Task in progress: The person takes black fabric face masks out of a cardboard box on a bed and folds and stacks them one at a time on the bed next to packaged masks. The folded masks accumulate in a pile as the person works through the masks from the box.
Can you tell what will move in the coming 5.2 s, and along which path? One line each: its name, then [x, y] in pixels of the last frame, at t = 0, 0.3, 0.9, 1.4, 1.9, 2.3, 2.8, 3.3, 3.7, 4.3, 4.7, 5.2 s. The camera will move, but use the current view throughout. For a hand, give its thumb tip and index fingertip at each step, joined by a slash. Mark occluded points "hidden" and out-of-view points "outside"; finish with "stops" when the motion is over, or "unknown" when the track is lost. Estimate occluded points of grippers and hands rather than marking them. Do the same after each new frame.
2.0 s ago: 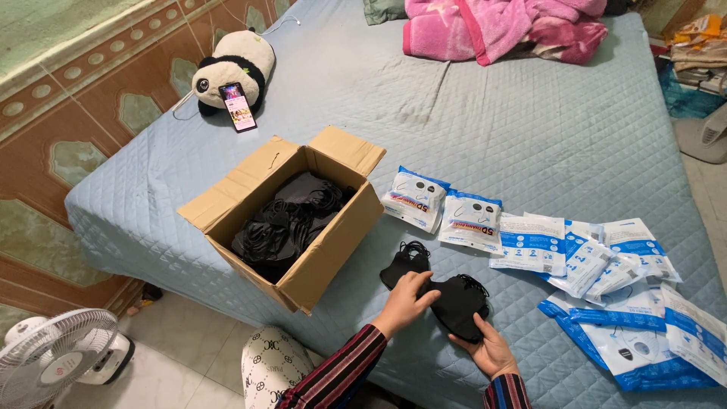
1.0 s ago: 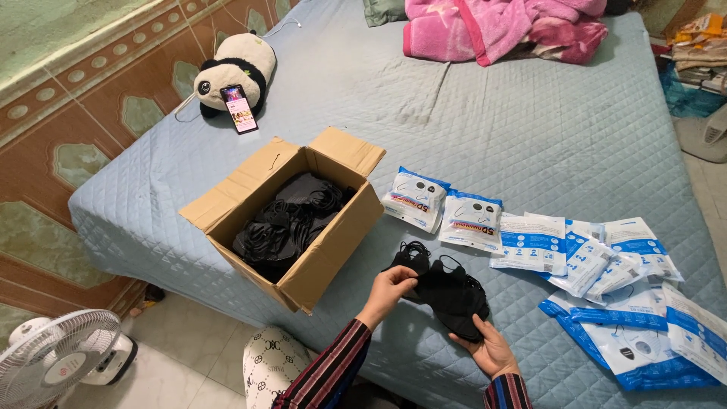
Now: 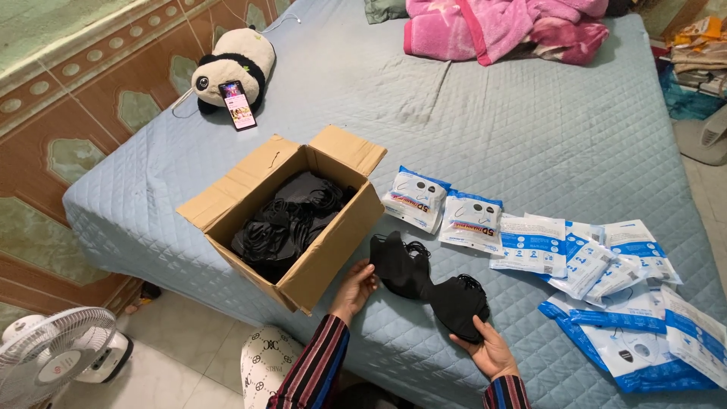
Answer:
black face mask: [392, 260] [405, 264] [407, 271] [406, 268] [406, 268] [406, 268] hidden hidden hidden hidden hidden hidden
black face mask: hidden hidden hidden hidden [454, 307] [450, 302] [405, 254] [406, 271] [407, 273] [404, 265] stops
left hand: [372, 269]/[370, 261] [380, 268]/[382, 263] [383, 273]/[383, 264] [408, 289]/[411, 285] [429, 306]/[424, 285] [420, 296]/[424, 290] [380, 265]/[381, 259] [381, 275]/[387, 267] [384, 277]/[383, 265] [395, 283]/[400, 278] [424, 299]/[425, 283] [423, 298]/[421, 292]

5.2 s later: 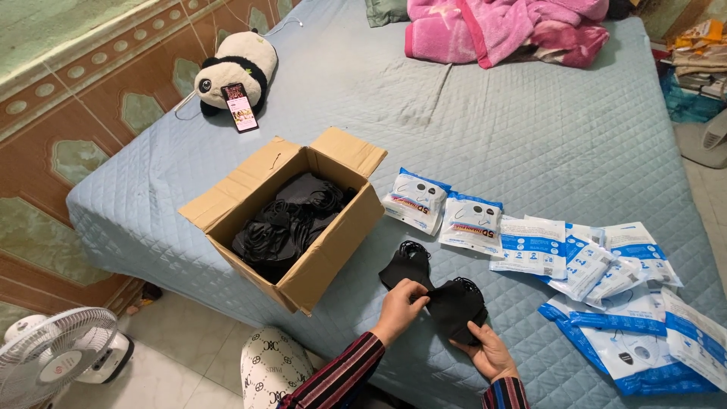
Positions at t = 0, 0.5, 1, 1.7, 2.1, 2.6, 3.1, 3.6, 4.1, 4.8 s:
bunch of black face masks: [459, 312] [460, 313] [459, 308] [461, 310] [459, 309] [459, 311] [461, 315] [470, 306] [464, 298] [450, 300]
pile of folded black masks: [407, 267] [407, 267] [407, 267] [407, 267] [407, 267] [407, 267] [407, 267] [407, 267] [407, 267] [417, 287]
black face mask: [456, 304] [456, 301] [415, 266] [408, 270] [410, 273] [406, 266] [406, 266] hidden hidden hidden
black face mask: hidden hidden hidden hidden hidden [455, 306] [454, 302] [412, 259] [412, 274] hidden
left hand: [426, 301]/[424, 295] [426, 298]/[424, 297] [393, 271]/[391, 267] [387, 275]/[385, 268] [391, 277]/[389, 268] [432, 305]/[429, 285] [425, 293]/[427, 289] [387, 263]/[388, 260] [395, 269]/[385, 256] [413, 293]/[408, 277]

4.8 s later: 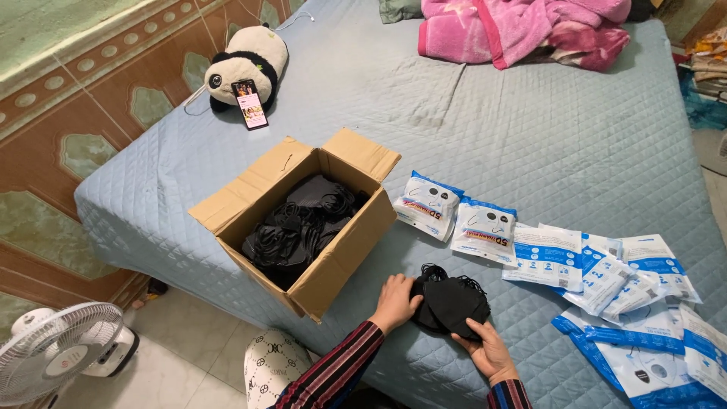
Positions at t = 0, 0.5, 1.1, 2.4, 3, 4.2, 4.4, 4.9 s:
bunch of black face masks: [457, 306] [458, 311] [457, 317] [474, 326] [459, 333] [475, 332] [477, 326] [487, 328]
pile of folded black masks: [427, 298] [447, 323] stops
black face mask: hidden [454, 307] [451, 309] [450, 315] [455, 329] [442, 308] [426, 276] [426, 293]
left hand: [418, 298]/[414, 281] [426, 295]/[423, 276] [422, 301]/[423, 294] [415, 290]/[413, 284] [435, 321]/[439, 312] [411, 301]/[414, 298] [394, 280]/[398, 278] [401, 293]/[405, 291]
right hand: [472, 320]/[465, 315] [470, 329]/[466, 316] [465, 330]/[460, 318] [476, 340]/[474, 330] [488, 334]/[464, 323] [487, 338]/[469, 330] [494, 340]/[480, 329] [504, 343]/[493, 331]

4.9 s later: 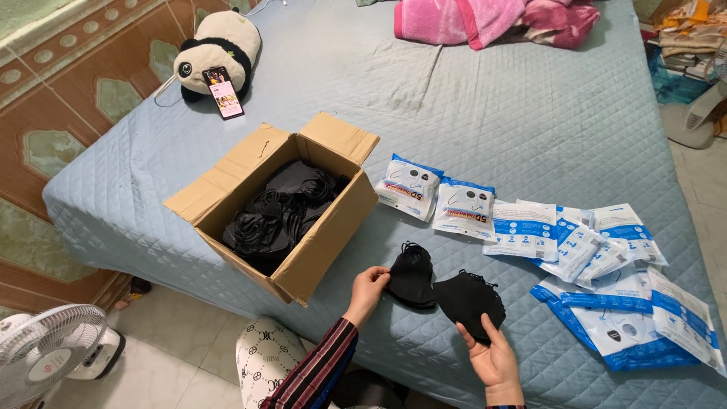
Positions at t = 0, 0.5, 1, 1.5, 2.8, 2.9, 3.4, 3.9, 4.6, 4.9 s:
bunch of black face masks: [470, 304] [463, 306] [453, 307] [454, 314] [463, 314] [463, 315] [466, 313] [459, 313] [450, 310] [450, 310]
black face mask: hidden hidden hidden [439, 309] [414, 261] [417, 259] [409, 276] stops
left hand: [386, 277]/[390, 274] [385, 278]/[383, 270] [392, 285]/[392, 279] [405, 289]/[415, 293] [386, 262]/[391, 256] [389, 260]/[393, 252] [383, 277]/[387, 269] [382, 274]/[377, 265] [419, 303]/[417, 286] [418, 306]/[418, 286]
right hand: [486, 318]/[476, 307] [480, 320]/[468, 310] [470, 320]/[458, 312] [464, 322]/[456, 314] [490, 322]/[475, 311] [489, 322]/[473, 312] [491, 321]/[477, 313] [482, 321]/[466, 314] [470, 317]/[454, 307] [469, 318]/[453, 307]

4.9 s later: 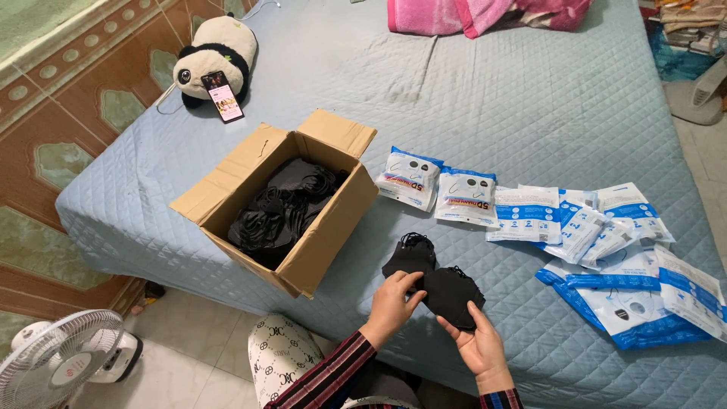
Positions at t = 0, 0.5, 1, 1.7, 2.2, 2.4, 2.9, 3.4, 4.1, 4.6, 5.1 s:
bunch of black face masks: [453, 298] [453, 303] [463, 304] [468, 303] [470, 299] [465, 299] [453, 300] [456, 304] [466, 303] [470, 299] [460, 297]
black face mask: [451, 294] [448, 295] [423, 273] [414, 260] [411, 264] [411, 266] [408, 258] [408, 258] hidden hidden hidden
black face mask: hidden hidden hidden hidden hidden hidden [446, 295] [445, 297] [417, 265] [410, 255] [407, 259]
left hand: [421, 295]/[420, 275] [419, 295]/[422, 289] [401, 272]/[404, 266] [392, 263]/[393, 254] [388, 271]/[387, 259] [389, 272]/[382, 257] [421, 293]/[418, 279] [422, 299]/[422, 286] [394, 264]/[397, 257] [386, 261]/[387, 255] [386, 271]/[381, 257]
right hand: [473, 304]/[456, 295] [471, 305]/[454, 298] [479, 308]/[462, 304] [487, 309]/[473, 301] [489, 307]/[477, 299] [484, 306]/[471, 298] [471, 307]/[457, 300] [468, 309]/[456, 301] [488, 310]/[469, 300] [494, 312]/[481, 302] [481, 309]/[466, 301]

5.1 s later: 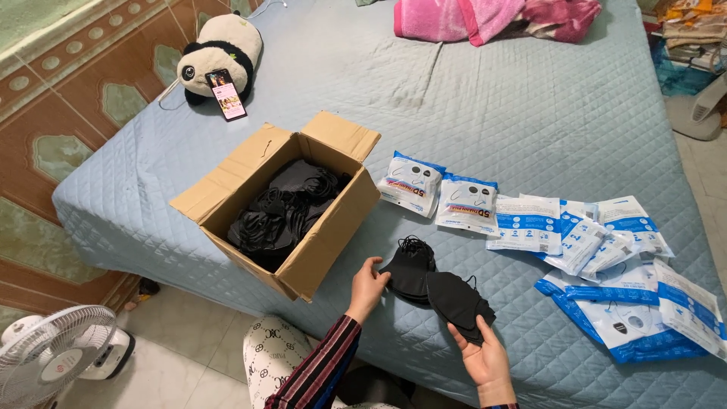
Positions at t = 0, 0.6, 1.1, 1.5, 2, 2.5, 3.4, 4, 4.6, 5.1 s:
bunch of black face masks: [460, 304] [452, 316] [454, 318] [458, 319] [462, 317] [463, 313] [462, 314] [467, 311] [453, 315] [452, 317]
black face mask: hidden [438, 304] [436, 302] [433, 288] [426, 276] [419, 262] [412, 270] [412, 273] [411, 263] [411, 263]
black face mask: hidden hidden hidden hidden hidden hidden hidden [462, 308] [443, 307] [444, 309]
left hand: [386, 276]/[381, 261] [410, 293]/[410, 283] [410, 291]/[412, 289] [406, 281]/[409, 280] [398, 270]/[400, 267] [391, 263]/[393, 260] [386, 277]/[387, 272] [387, 274]/[385, 267] [414, 291]/[415, 290] [417, 300]/[418, 293]
right hand: [481, 317]/[466, 309] [464, 321]/[451, 314] [467, 321]/[453, 316] [477, 320]/[459, 315] [481, 320]/[465, 312] [483, 321]/[467, 315] [486, 321]/[473, 315] [491, 321]/[477, 313] [472, 319]/[457, 314] [471, 320]/[457, 316]

